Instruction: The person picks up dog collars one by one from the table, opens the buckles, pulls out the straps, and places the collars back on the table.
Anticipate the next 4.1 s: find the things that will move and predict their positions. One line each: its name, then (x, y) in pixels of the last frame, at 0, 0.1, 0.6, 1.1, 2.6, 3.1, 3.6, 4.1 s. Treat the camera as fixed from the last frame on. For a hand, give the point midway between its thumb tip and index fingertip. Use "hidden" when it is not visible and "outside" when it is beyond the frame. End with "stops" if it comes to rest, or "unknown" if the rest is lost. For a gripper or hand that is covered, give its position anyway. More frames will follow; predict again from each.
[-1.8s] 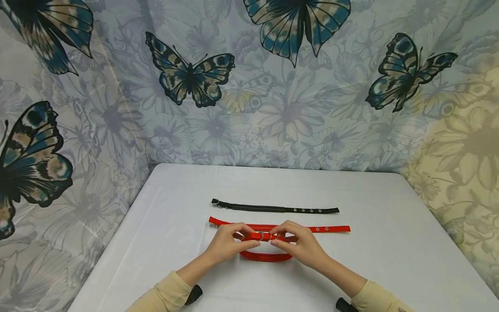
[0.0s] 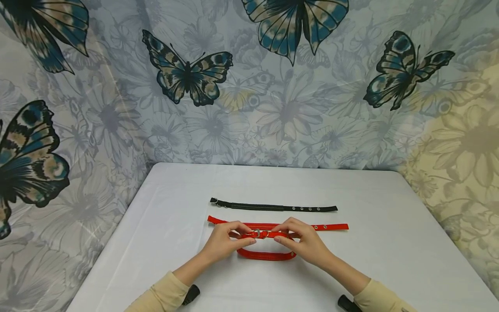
red dog collar: (267, 257) (267, 257) (267, 257) (269, 256) (272, 253) (274, 253) stops
left hand: (261, 238) (261, 238) (259, 238) (254, 236) (230, 238) (228, 240) (224, 249) (219, 249)
right hand: (280, 237) (280, 237) (282, 239) (290, 236) (330, 236) (339, 239) (341, 253) (342, 257)

